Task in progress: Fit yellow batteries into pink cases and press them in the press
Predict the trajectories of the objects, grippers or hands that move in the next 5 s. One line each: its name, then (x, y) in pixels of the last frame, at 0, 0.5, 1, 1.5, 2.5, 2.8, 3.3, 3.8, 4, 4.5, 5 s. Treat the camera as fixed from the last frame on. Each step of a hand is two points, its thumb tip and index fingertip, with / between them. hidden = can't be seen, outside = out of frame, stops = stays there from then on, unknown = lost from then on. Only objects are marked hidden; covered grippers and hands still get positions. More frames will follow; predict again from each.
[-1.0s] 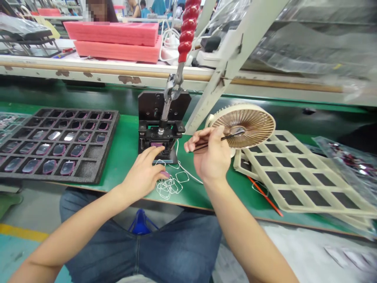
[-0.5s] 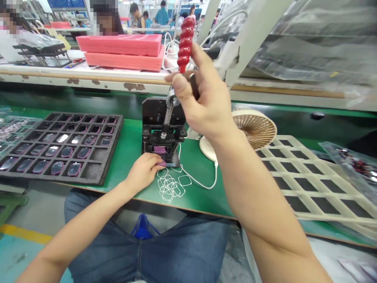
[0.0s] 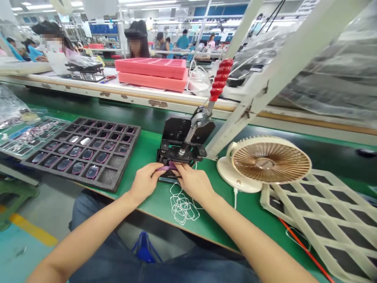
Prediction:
black tweezers: (204, 188) (187, 195) (220, 142) (282, 44) (214, 183) (203, 202) (170, 231) (174, 240) (175, 248) (201, 227) (220, 200)
pink watch case: (173, 166) (173, 177) (109, 173) stops
pink watch case with yellow battery: (92, 172) (92, 172) (92, 172) (92, 172) (91, 168) (91, 166) (142, 207) (144, 209) (145, 208) (144, 199) (157, 199)
left hand: (163, 170)/(166, 166) (181, 174)/(180, 171) (177, 171)/(182, 167) (176, 179)/(182, 169) (100, 174)/(99, 169) (93, 162)/(99, 157) (149, 203)/(153, 196) (153, 209)/(155, 196) (155, 207)/(156, 196) (149, 195)/(151, 189) (155, 192)/(162, 190)
right hand: (177, 170)/(172, 163) (174, 184)/(170, 169) (109, 177)/(111, 173) (273, 31)/(257, 40) (196, 176)/(188, 182) (206, 191)/(187, 197) (153, 220)/(148, 216) (156, 223)/(149, 219) (154, 224)/(148, 220) (185, 213)/(186, 209) (200, 191)/(198, 194)

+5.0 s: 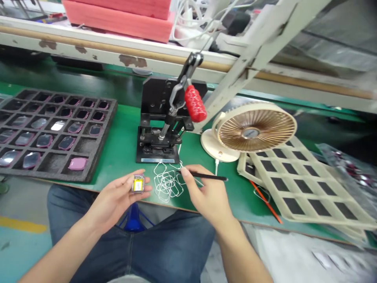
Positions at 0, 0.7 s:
black tweezers: (205, 175) (216, 171)
pink watch case with yellow battery: (138, 184) (165, 181)
left hand: (135, 177)/(144, 172) (166, 171)/(171, 171)
right hand: (185, 169)/(183, 171) (205, 166)/(195, 170)

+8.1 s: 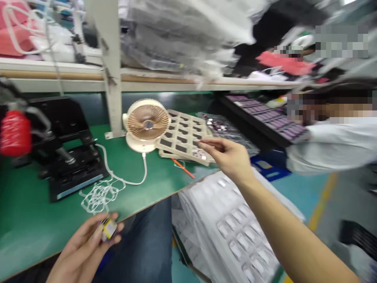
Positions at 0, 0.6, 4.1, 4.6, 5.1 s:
black tweezers: (214, 145) (119, 228) hidden hidden hidden
pink watch case with yellow battery: (108, 228) (92, 221) hidden hidden (33, 274)
left hand: (103, 219)/(109, 212) (80, 218)/(87, 214) unknown
right hand: (199, 145)/(198, 143) (102, 220)/(100, 215) unknown

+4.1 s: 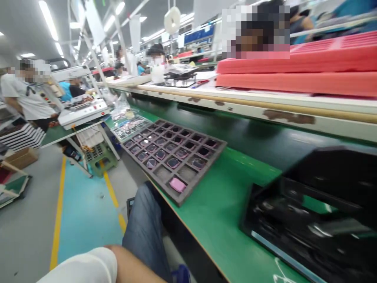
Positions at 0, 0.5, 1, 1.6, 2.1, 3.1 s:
pink watch case with yellow battery: hidden hidden outside outside outside (281, 271)
pink back cover: hidden hidden outside outside outside (281, 271)

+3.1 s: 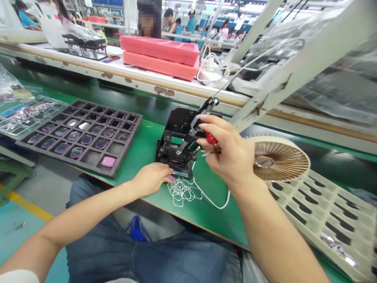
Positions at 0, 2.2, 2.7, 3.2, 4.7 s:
black tweezers: hidden hidden hidden (220, 187) (177, 222)
red-handled press lever: (211, 137) (253, 63) (233, 93) (208, 129) (208, 129)
pink watch case with yellow battery: (101, 143) (101, 143) (101, 143) hidden (149, 194)
left hand: (173, 180)/(174, 176) (178, 169)/(178, 157) (147, 177)/(151, 178) (105, 147)/(106, 144) (158, 196)/(163, 184)

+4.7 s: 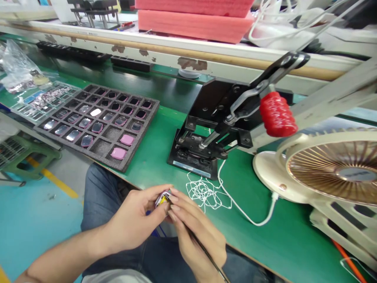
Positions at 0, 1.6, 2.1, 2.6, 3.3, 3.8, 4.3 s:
black tweezers: (199, 244) (301, 269) outside outside (222, 220) (200, 222) (196, 212)
pink watch case with yellow battery: (163, 200) (172, 199) (183, 216) (197, 236) (193, 204) (184, 196) (181, 199)
left hand: (174, 203)/(181, 188) (173, 190)/(170, 177) unknown
right hand: (172, 214)/(169, 209) (294, 243)/(271, 230) outside outside (210, 211)/(203, 206) (183, 208)/(186, 202) (183, 204)/(184, 204)

